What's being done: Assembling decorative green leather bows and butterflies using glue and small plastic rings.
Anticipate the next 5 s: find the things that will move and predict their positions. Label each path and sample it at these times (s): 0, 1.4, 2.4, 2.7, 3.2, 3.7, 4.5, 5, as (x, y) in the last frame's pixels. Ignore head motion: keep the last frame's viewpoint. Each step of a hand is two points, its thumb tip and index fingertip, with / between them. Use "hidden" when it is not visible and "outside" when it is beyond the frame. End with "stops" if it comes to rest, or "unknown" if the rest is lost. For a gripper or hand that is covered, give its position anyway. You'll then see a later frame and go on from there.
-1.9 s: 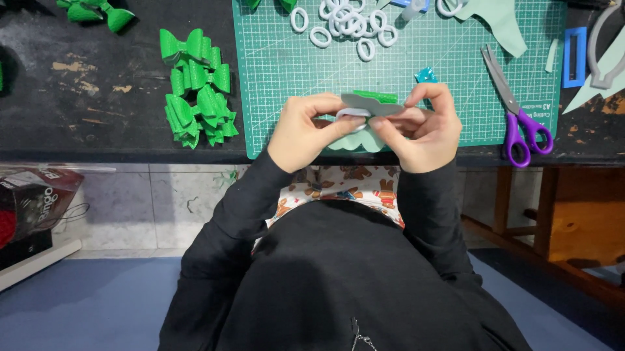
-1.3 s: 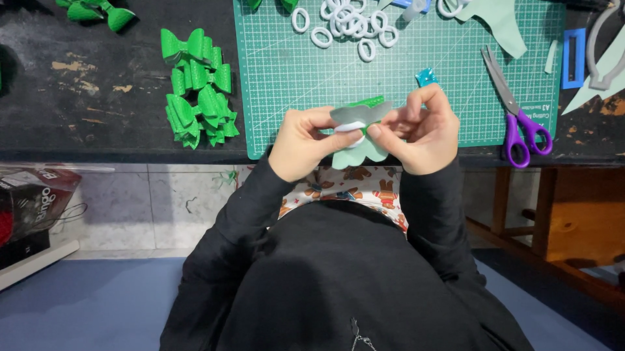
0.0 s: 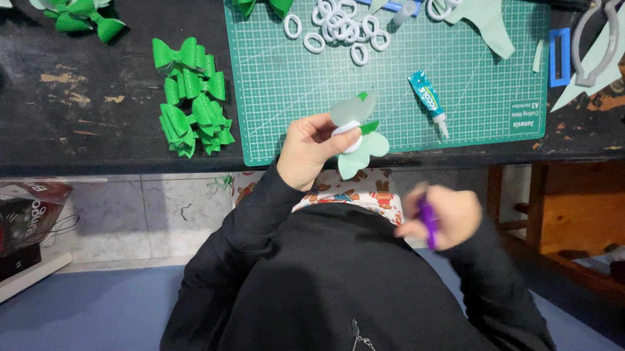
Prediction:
green leather bow with white ring: (355, 133) (369, 138) (339, 182) (354, 186) (359, 197) (359, 199) (367, 204) (367, 205)
purple-handled scissors: (426, 213) (382, 177) (491, 111) (483, 112) stops
teal glue tube: (428, 101) (428, 101) (428, 101) (430, 94) (444, 150) (437, 165) (442, 168) (448, 170)
left hand: (353, 138)/(358, 121) (368, 141)/(371, 136) (341, 174)/(331, 159) (333, 183)/(349, 184) (331, 194)/(357, 198) (334, 188)/(356, 202) (348, 197)/(363, 212) (345, 196)/(363, 212)
right hand: (398, 228)/(415, 205) (355, 211)/(374, 197) (482, 121)/(494, 109) (431, 113)/(441, 101) (447, 143)/(443, 142) (421, 180)/(417, 170) (423, 188)/(421, 179) (427, 193)/(425, 183)

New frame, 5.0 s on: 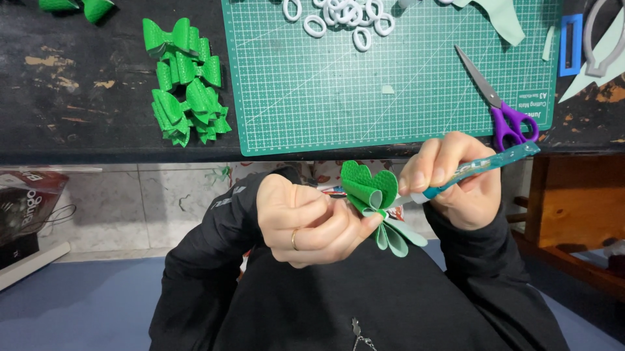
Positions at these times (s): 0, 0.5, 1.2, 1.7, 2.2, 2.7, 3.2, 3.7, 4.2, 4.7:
green leather bow with white ring: (378, 205) (379, 205) (381, 207) (384, 209) (358, 196) (347, 135) (347, 142) (343, 145) stops
teal glue tube: (469, 172) (473, 173) (476, 174) (481, 176) (501, 97) (443, 84) stops
left hand: (355, 195)/(373, 212) (356, 195)/(374, 214) (361, 197)/(377, 216) (362, 197)/(378, 215) (350, 185)/(351, 172) (348, 143)/(343, 120) (353, 150)/(350, 121) (360, 152)/(354, 136) (361, 153)/(359, 125) (353, 146)/(357, 126)
right hand: (441, 192)/(438, 181) (442, 194)/(441, 181) (443, 192)/(442, 182) (444, 191)/(443, 178) (478, 111)/(478, 110) (452, 88)/(465, 70) (379, 158)/(387, 110) (364, 155)/(381, 139) stops

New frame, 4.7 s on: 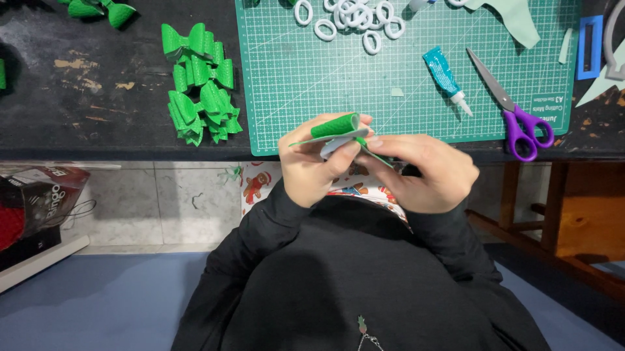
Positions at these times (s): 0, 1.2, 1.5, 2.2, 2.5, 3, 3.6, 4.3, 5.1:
small pale green leather offcut: (396, 92) (391, 92) (377, 139) (384, 145) (385, 145) (386, 145) (384, 146) (362, 147) (363, 146)
left hand: (355, 142)/(359, 122) (342, 138)/(351, 125) (345, 140)/(349, 120) (350, 149)/(345, 130) stops
right hand: (365, 152)/(382, 136) (394, 93)/(401, 84) (392, 136)/(401, 125) (369, 151)/(424, 144) (367, 151)/(422, 147) (367, 150)/(419, 148) stops

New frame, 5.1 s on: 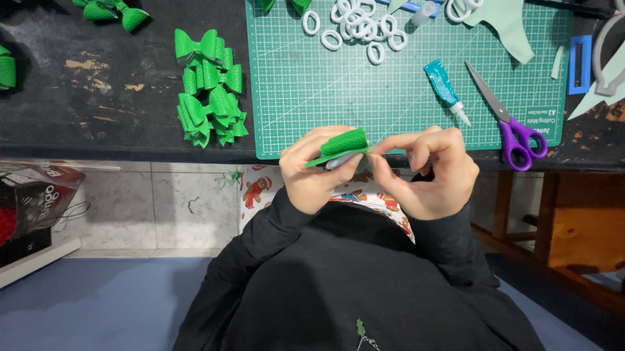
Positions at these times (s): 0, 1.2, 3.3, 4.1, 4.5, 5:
green leather bow with white ring: (341, 149) (329, 123) (334, 128) stops
teal glue tube: (445, 90) (445, 90) (445, 90) (449, 92) (457, 77) (458, 77)
left hand: (358, 152)/(354, 136) (337, 128)/(342, 119) (342, 130)/(345, 117) (340, 133)/(344, 123) stops
right hand: (374, 155)/(420, 156) (439, 213)/(436, 220) unknown

